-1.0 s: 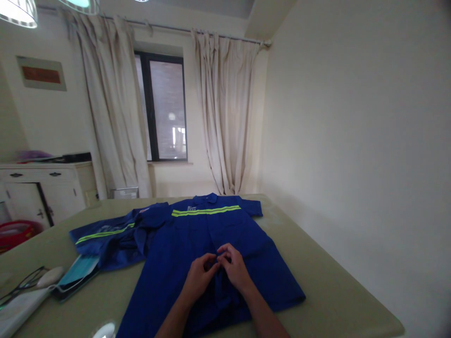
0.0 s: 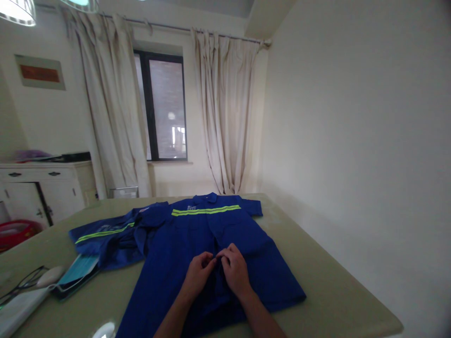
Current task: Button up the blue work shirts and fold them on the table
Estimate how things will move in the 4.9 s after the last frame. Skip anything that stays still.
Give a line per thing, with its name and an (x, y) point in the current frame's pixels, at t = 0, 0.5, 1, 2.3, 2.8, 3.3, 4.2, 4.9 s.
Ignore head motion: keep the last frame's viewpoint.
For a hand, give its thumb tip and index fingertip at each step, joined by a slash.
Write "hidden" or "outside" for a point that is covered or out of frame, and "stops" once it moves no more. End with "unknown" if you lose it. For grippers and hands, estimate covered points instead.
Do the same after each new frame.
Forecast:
left hand: (217, 258)/(216, 261) (213, 255)/(212, 256) (212, 260)/(218, 251) (210, 262)/(217, 261) (214, 261)/(215, 259) (214, 259)/(214, 259) (210, 263)/(215, 265) (208, 265)/(212, 267)
right hand: (225, 257)/(216, 257) (225, 258)/(216, 257) (216, 261)/(218, 258) (220, 260)/(215, 263) (221, 263)/(216, 263) stops

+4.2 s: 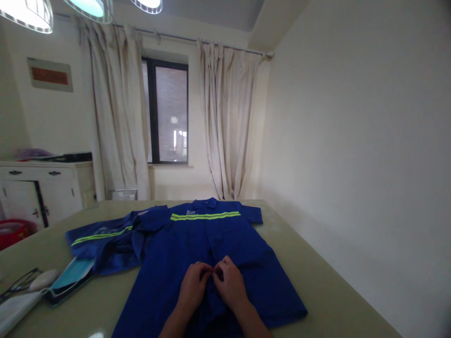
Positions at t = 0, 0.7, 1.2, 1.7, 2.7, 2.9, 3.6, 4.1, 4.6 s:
left hand: (208, 271)/(212, 273) (206, 272)/(210, 276) (206, 266)/(209, 270) (206, 266)/(213, 262) (204, 265)/(209, 271) stops
right hand: (216, 274)/(213, 275) (217, 273)/(212, 273) (215, 269)/(210, 269) (217, 265)/(214, 266) (216, 261)/(212, 265) (214, 264)/(211, 262) (215, 261)/(214, 265) (216, 262)/(213, 264) (217, 265)/(212, 266)

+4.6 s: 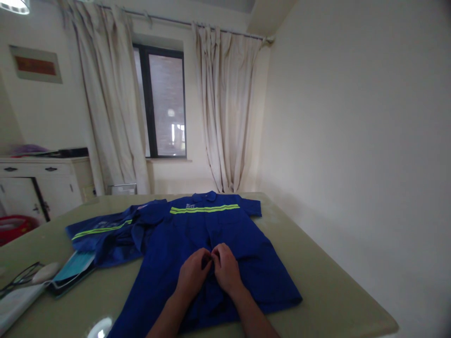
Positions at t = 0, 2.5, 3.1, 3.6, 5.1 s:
blue work shirt with reflective stripes: (209, 245) (213, 259) (214, 251) (216, 243) (216, 243)
left hand: (208, 260)/(211, 259) (155, 328)/outside (206, 246)/(210, 234) (210, 237)/(216, 234) (214, 236)/(214, 237)
right hand: (215, 255)/(211, 257) (280, 287)/(285, 296) (219, 238)/(217, 232) (223, 231)/(220, 231) (218, 233)/(217, 234)

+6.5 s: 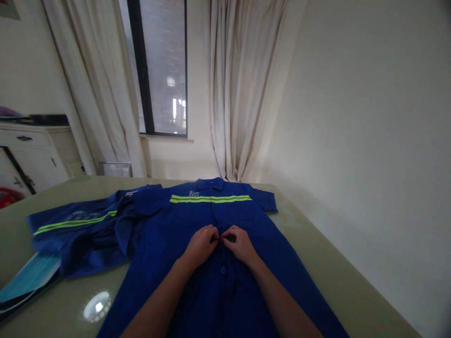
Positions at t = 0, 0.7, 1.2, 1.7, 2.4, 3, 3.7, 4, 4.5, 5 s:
left hand: (214, 240)/(218, 242) (217, 241)/(217, 240) (215, 230)/(217, 235) (219, 250)/(223, 239) (214, 229)/(218, 227) (218, 228)/(217, 228) (216, 230)/(221, 223) (215, 230)/(220, 227) stops
right hand: (224, 240)/(220, 238) (223, 236)/(222, 237) (227, 234)/(223, 233) (219, 230)/(223, 232) (218, 227)/(221, 231) (221, 227)/(221, 230) (222, 223)/(220, 228) (223, 224)/(219, 227) (224, 224)/(220, 227) (222, 228)/(220, 228)

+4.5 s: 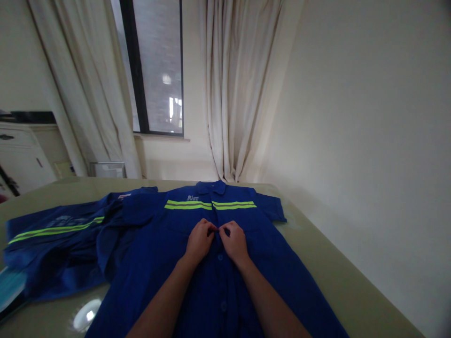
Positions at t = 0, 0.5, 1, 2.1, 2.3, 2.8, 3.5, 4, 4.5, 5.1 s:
blue work shirt with reflective stripes: (220, 260) (220, 261) (220, 260) (219, 260) (220, 265) (220, 285) (224, 266) stops
left hand: (210, 233)/(217, 231) (214, 232)/(217, 234) (214, 233)/(216, 233) (217, 237)/(223, 232) (219, 246)/(227, 233) (224, 287)/(232, 263) (220, 235)/(221, 234) (218, 234)/(219, 231) (218, 233)/(221, 231) (219, 232)/(226, 230)
right hand: (222, 227)/(218, 231) (220, 232)/(218, 232) (221, 230)/(218, 230) (229, 227)/(224, 222) (229, 232)/(224, 229) (219, 234)/(223, 231) (226, 226)/(225, 230) (226, 229)/(224, 231) stops

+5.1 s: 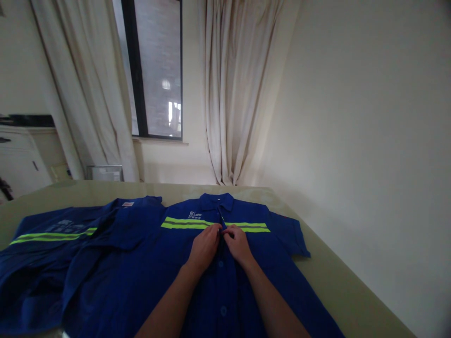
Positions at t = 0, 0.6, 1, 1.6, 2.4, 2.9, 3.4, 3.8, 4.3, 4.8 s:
blue work shirt with reflective stripes: (221, 271) (220, 270) (220, 271) (220, 271) (220, 277) (223, 299) (224, 287) stops
left hand: (216, 235)/(223, 232) (216, 234)/(218, 237) (215, 239)/(216, 238) (214, 238)/(216, 238) (216, 236)/(217, 227) (217, 270)/(219, 260) (220, 238)/(221, 238) stops

